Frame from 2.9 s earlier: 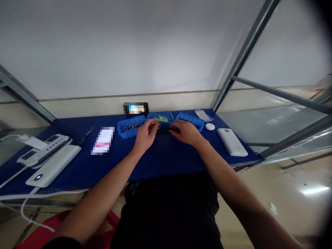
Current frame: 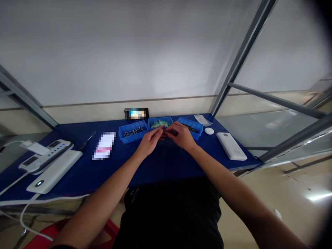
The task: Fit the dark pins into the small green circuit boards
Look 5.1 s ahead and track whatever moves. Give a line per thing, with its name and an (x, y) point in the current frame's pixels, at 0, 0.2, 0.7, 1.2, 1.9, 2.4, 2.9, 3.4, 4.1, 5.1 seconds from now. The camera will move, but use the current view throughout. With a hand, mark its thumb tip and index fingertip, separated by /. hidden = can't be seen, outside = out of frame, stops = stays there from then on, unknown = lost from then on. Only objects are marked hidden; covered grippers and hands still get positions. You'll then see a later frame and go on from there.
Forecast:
left hand: (163, 131)/(167, 127) (163, 131)/(166, 129) (158, 131)/(153, 130) (163, 134)/(160, 127) (164, 134)/(167, 129) (162, 132)/(164, 128) (162, 133)/(160, 131) (164, 134)/(161, 128) (161, 135)/(165, 126) (160, 134)/(159, 133)

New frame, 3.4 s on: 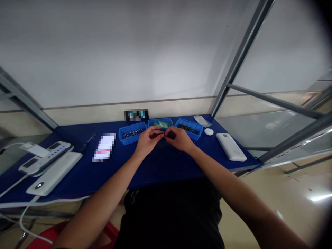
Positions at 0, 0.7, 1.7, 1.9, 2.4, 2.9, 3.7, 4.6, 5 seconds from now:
right hand: (167, 138)/(166, 137) (167, 134)/(166, 133) (167, 133)/(165, 132) (167, 134)/(164, 133) (168, 134)/(167, 130) (194, 119)/(194, 117) (171, 143)/(167, 145) (166, 137)/(163, 137) (167, 133)/(163, 132)

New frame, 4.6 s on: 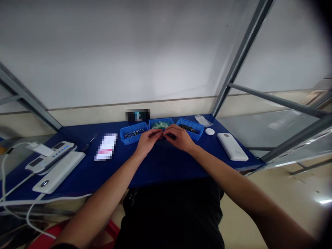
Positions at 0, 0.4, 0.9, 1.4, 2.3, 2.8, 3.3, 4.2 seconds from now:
right hand: (167, 136)/(163, 137) (167, 133)/(164, 132) (167, 136)/(165, 136) (167, 134)/(163, 130) (166, 134)/(164, 134) (167, 136)/(166, 136) (169, 132)/(168, 121) (167, 134)/(165, 133)

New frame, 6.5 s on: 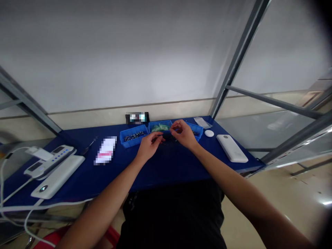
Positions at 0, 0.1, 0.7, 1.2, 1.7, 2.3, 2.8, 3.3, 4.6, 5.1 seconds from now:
right hand: (171, 130)/(173, 127) (176, 127)/(177, 124) (177, 139)/(172, 138) (178, 141)/(172, 142) (170, 142)/(167, 142) (170, 141)/(165, 140) (170, 141)/(164, 139) (166, 137)/(165, 136) (165, 136)/(164, 133) (164, 139)/(165, 138)

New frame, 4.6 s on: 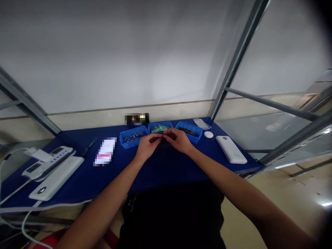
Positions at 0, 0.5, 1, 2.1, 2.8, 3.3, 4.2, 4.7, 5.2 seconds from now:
small green circuit board: (162, 136) (162, 137) (161, 136) (163, 137) (162, 137) (163, 136) (146, 127) (149, 130) (158, 134)
left hand: (162, 139)/(162, 136) (162, 139)/(161, 134) (163, 139)/(157, 128) (163, 140)/(161, 134) (163, 139)/(164, 137) (163, 139)/(161, 133) (146, 128)/(145, 125) (150, 131)/(149, 128) (158, 136)/(161, 135)
right hand: (165, 137)/(164, 135) (164, 140)/(164, 139) (166, 141)/(161, 138) (165, 141)/(166, 140) (166, 140)/(163, 139) (165, 139)/(165, 136) (165, 137)/(165, 136) (167, 146)/(159, 146) (169, 142)/(164, 144)

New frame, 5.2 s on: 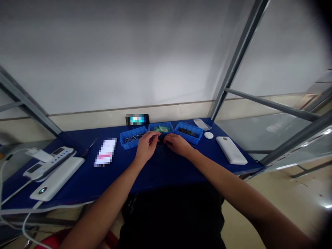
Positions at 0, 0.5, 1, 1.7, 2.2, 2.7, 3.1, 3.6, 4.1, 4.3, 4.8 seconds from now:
small green circuit board: (158, 135) (158, 134) (160, 133) (164, 136) (166, 136) (167, 138) (171, 129) (160, 134) stops
left hand: (158, 136)/(161, 135) (158, 136)/(159, 133) (160, 134)/(164, 133) (166, 142)/(166, 140) (165, 142)/(168, 137) (167, 144)/(170, 141) (162, 138)/(162, 128) (159, 134)/(160, 131) (159, 137)/(157, 132) (160, 137)/(154, 127) (161, 137)/(153, 126)
right hand: (169, 143)/(164, 145) (168, 137)/(164, 132) (166, 139)/(166, 135) (166, 135)/(164, 134) (167, 134)/(165, 133) (169, 134)/(167, 134) (171, 129)/(170, 128) (164, 139)/(163, 136) (166, 137)/(161, 133) (165, 139)/(160, 136) (163, 140)/(160, 139)

